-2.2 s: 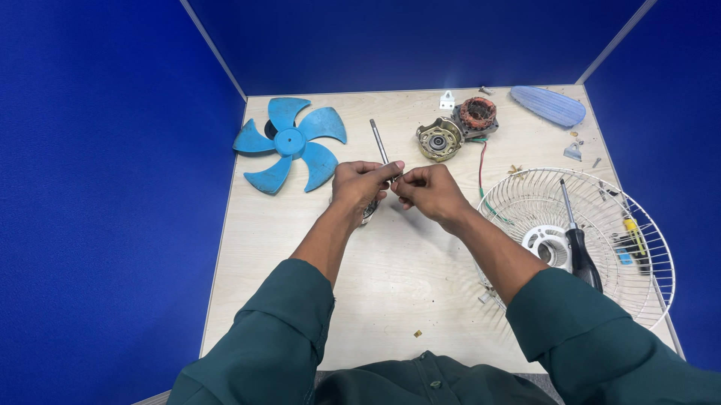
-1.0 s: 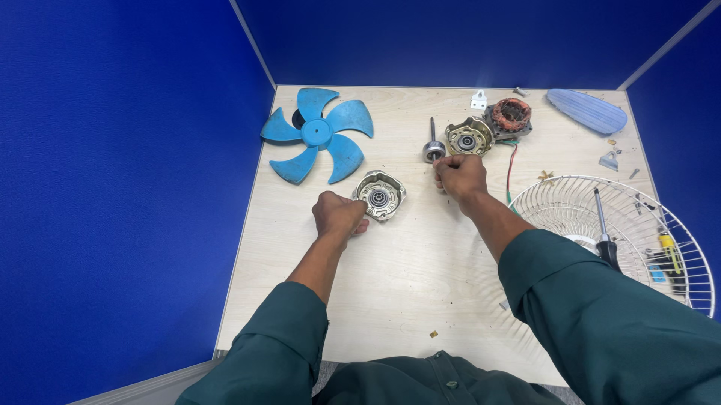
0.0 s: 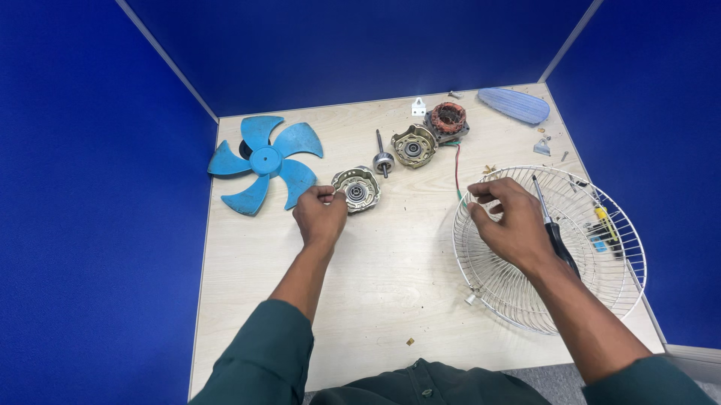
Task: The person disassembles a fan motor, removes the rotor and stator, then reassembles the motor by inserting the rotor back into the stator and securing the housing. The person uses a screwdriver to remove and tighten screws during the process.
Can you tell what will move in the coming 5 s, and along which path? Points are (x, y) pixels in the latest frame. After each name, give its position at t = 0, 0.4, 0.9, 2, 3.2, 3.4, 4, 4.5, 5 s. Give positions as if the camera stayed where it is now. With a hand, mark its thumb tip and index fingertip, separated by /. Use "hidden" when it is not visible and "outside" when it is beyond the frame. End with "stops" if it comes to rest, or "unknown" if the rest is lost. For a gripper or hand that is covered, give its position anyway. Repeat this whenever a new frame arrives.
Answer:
metal rotor with shaft: (383, 162) (383, 162) (383, 162) (383, 162) (389, 152) (389, 151) (380, 202) (340, 235) (334, 234)
left hand: (340, 194)/(333, 194) (356, 242)/(347, 230) (360, 291)/(343, 259) (353, 228)/(334, 196) (384, 160)/(379, 143) (388, 156)/(381, 144) (373, 205)/(379, 193) (333, 242)/(346, 229) (324, 243)/(344, 229)
right hand: (473, 206)/(472, 191) (494, 252)/(494, 234) (437, 286)/(419, 259) (434, 212)/(427, 183) (438, 184)/(434, 159) (438, 184)/(435, 160) (409, 193)/(411, 156) (385, 229)/(382, 214) (380, 234)/(380, 219)

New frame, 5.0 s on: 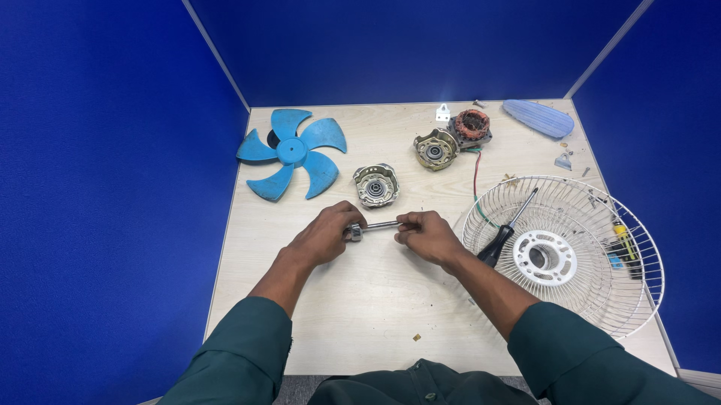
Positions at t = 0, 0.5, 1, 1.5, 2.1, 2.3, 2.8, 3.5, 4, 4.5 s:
copper-wound stator with wires: (470, 128) (470, 128) (470, 128) (473, 125) (477, 129) (479, 127) (486, 110) (472, 140) (426, 198) (419, 224)
left hand: (343, 239)/(364, 228) (358, 239)/(359, 216) (360, 241)/(360, 219) (365, 239)/(359, 215) (366, 238)/(362, 219) (366, 239)/(362, 220) (366, 236)/(362, 217) (366, 236)/(361, 216) (367, 232)/(360, 215) (362, 230)/(357, 215)
right hand: (398, 237)/(400, 222) (409, 229)/(408, 218) (466, 165)/(469, 150) (473, 154)/(481, 122) (470, 146)/(489, 130) (477, 139)/(492, 132) (502, 117)/(499, 113) (491, 157)/(473, 144) (447, 205)/(432, 192) (433, 227)/(419, 224)

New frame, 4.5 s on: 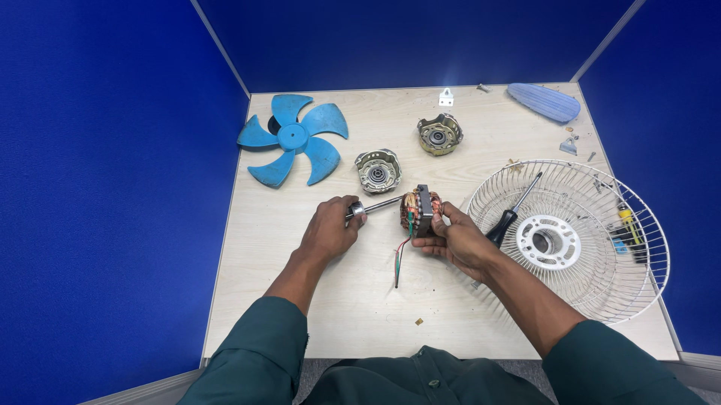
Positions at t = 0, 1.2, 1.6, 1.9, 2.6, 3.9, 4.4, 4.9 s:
metal rotor with shaft: (357, 209) (358, 210) (350, 209) (353, 205) (378, 214) (367, 228) stops
copper-wound stator with wires: (420, 211) (396, 229) (394, 230) (395, 230) (400, 231) (411, 222) (431, 210) (447, 204)
left hand: (363, 217)/(357, 202) (367, 220)/(356, 204) (360, 219)/(345, 198) (364, 214)/(352, 190) (383, 231)/(380, 204) (371, 241)/(370, 218) (368, 239)/(365, 218) (366, 236)/(362, 216)
right hand: (434, 214)/(420, 211) (399, 253)/(402, 230) (390, 254)/(423, 211) (386, 265)/(412, 219) (388, 262)/(412, 223) (408, 253)/(419, 199) (434, 233)/(441, 180) (447, 229)/(458, 178)

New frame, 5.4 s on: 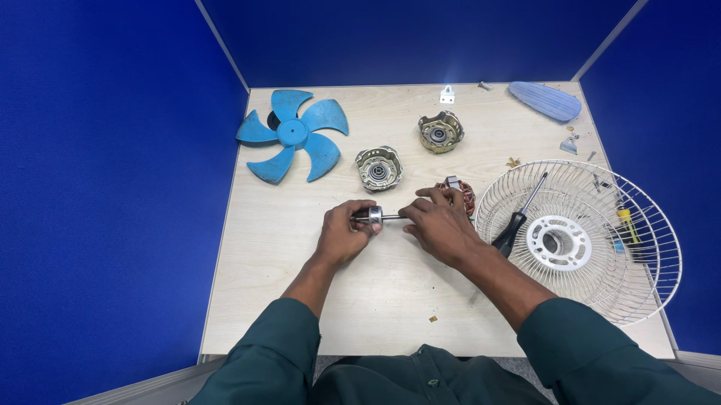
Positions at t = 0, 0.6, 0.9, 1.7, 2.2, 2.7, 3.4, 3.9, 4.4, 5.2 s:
metal rotor with shaft: (375, 216) (395, 196) (404, 187) (400, 189) (390, 199) (385, 197) (382, 198) (382, 198) (378, 201) (373, 206)
silver motor end housing: (379, 169) (379, 169) (382, 171) (380, 196) (380, 199) (381, 201) (379, 202) (378, 203) (376, 206) (371, 207)
left hand: (378, 228)/(375, 205) (381, 194)/(355, 156) (388, 207)/(360, 145) (383, 225)/(356, 175) (382, 230)/(362, 177) (389, 231)/(364, 178) (390, 231)/(363, 180) (386, 218)/(355, 184) (360, 198)/(368, 204) (361, 203)/(362, 198)
right hand: (405, 230)/(402, 214) (413, 199)/(415, 195) (422, 191)/(425, 187) (417, 192)/(418, 189) (407, 199)/(408, 194) (390, 187)/(398, 179) (384, 186)/(393, 190) (385, 182)/(393, 186) (392, 188)/(396, 189) (381, 200)/(394, 214)

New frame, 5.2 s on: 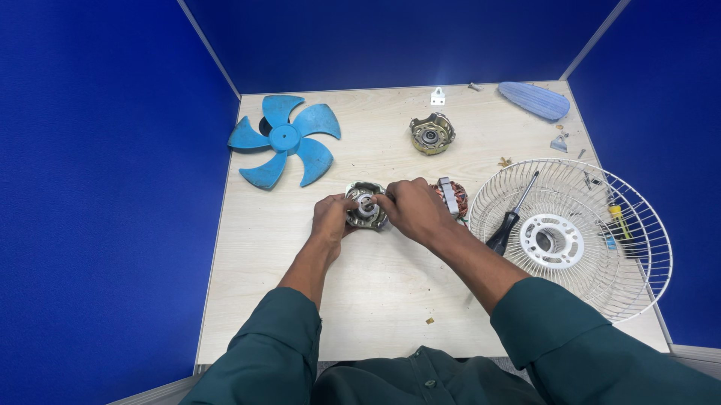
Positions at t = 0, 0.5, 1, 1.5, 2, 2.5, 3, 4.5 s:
metal rotor with shaft: (367, 206) (357, 187) (339, 185) (339, 188) (341, 189) (341, 190) (336, 192) (333, 203)
silver motor end housing: (365, 207) (348, 184) (328, 185) (326, 188) (329, 190) (329, 190) (325, 193) (324, 206)
brass-colored motor end housing: (431, 134) (431, 134) (431, 134) (431, 134) (431, 130) (431, 137) (405, 167) (392, 210)
copper-wound stator with wires: (452, 198) (452, 198) (452, 198) (452, 198) (452, 198) (452, 198) hidden (420, 224)
left hand: (355, 203)/(357, 198) (358, 199)/(336, 184) (343, 198)/(319, 185) (340, 201)/(323, 187) (343, 206)/(330, 196) (343, 205)/(328, 194) (340, 202)/(323, 196) (328, 189)/(317, 191)
right hand: (375, 199)/(389, 213) (401, 193)/(401, 187) (415, 190)/(415, 183) (440, 155)/(441, 148) (422, 179)/(428, 156) (413, 172)/(433, 165) (412, 202)/(420, 199) (423, 235)/(431, 205)

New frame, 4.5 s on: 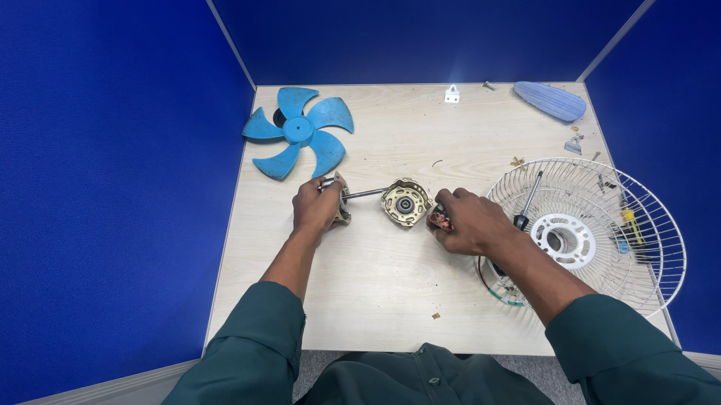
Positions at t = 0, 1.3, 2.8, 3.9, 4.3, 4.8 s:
metal rotor with shaft: (346, 197) (370, 210) (377, 215) (387, 219) (390, 220) (399, 221)
silver motor end housing: (337, 199) (369, 214) (374, 220) (377, 235) (381, 244) (383, 245)
copper-wound stator with wires: (440, 218) (448, 224) (415, 186) (387, 216) (390, 219) (399, 219)
left hand: (341, 182)/(330, 184) (347, 200)/(373, 198) (360, 198)/(383, 206) (370, 190)/(393, 191) (368, 201)/(393, 199) (372, 201)/(397, 202)
right hand: (435, 232)/(444, 202) (456, 251)/(441, 207) (436, 212)/(391, 171) (419, 218)/(369, 219) (416, 261)/(394, 155) (404, 256)/(398, 199)

